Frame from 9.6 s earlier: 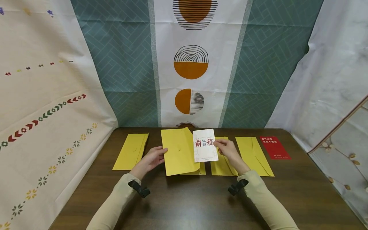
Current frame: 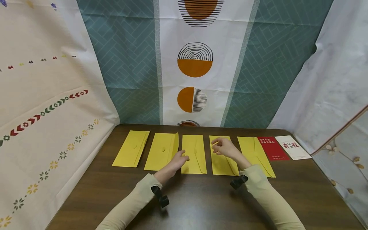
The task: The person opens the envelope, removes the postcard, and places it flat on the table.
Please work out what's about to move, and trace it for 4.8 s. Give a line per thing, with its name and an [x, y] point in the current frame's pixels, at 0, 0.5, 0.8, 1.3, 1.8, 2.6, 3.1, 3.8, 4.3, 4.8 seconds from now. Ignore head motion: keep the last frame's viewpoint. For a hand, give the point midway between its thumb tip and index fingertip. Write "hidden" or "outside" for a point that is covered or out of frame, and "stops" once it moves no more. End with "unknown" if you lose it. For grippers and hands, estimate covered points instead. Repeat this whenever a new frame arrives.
left hand: [185, 155] [184, 155] [184, 154] [182, 151] [189, 153] [188, 150] [184, 147] [183, 147] stops
right hand: [211, 145] [200, 155] [200, 159] [200, 160] [199, 158] [202, 148] [202, 149] [202, 149] [206, 145] [211, 144]

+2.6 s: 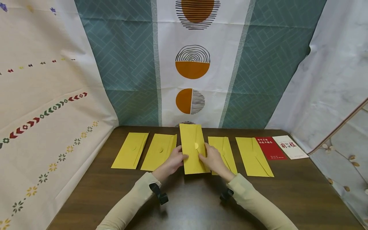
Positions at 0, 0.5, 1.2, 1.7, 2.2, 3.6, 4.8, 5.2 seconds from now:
teal postcard with white text: hidden hidden hidden hidden hidden hidden [205, 139] [208, 148]
right hand: [200, 148] [200, 150] [201, 149] [205, 145] [210, 144] [204, 147] [205, 147] [207, 146]

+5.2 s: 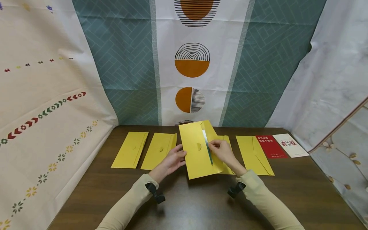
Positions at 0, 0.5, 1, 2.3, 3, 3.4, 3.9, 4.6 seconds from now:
yellow envelope: [200, 149] [198, 150] [196, 149] [193, 150] stops
teal postcard with white text: [208, 147] [206, 147] [206, 146] [208, 144] [213, 141] [216, 141] [227, 140] [240, 141]
left hand: [186, 148] [184, 148] [181, 148] [177, 148] [176, 149] [175, 150] [176, 150] [178, 151]
right hand: [207, 145] [204, 149] [206, 146] [216, 142] [221, 140] [226, 140] [234, 139] [247, 141]

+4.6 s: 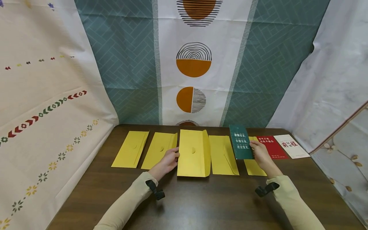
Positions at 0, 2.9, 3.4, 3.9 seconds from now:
teal postcard with white text: [241, 142] hidden hidden [292, 178]
left hand: [179, 151] [191, 154] [197, 155] [206, 155]

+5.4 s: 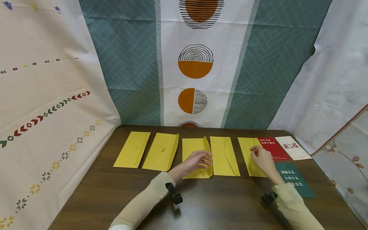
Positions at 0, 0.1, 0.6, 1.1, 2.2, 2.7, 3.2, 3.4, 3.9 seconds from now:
left hand: [208, 155] [209, 155] [212, 156] [217, 154] [218, 155] [220, 160] [219, 160] [220, 161] [226, 163]
right hand: [250, 152] [248, 152] [236, 156] [231, 160] [236, 165] [231, 168] stops

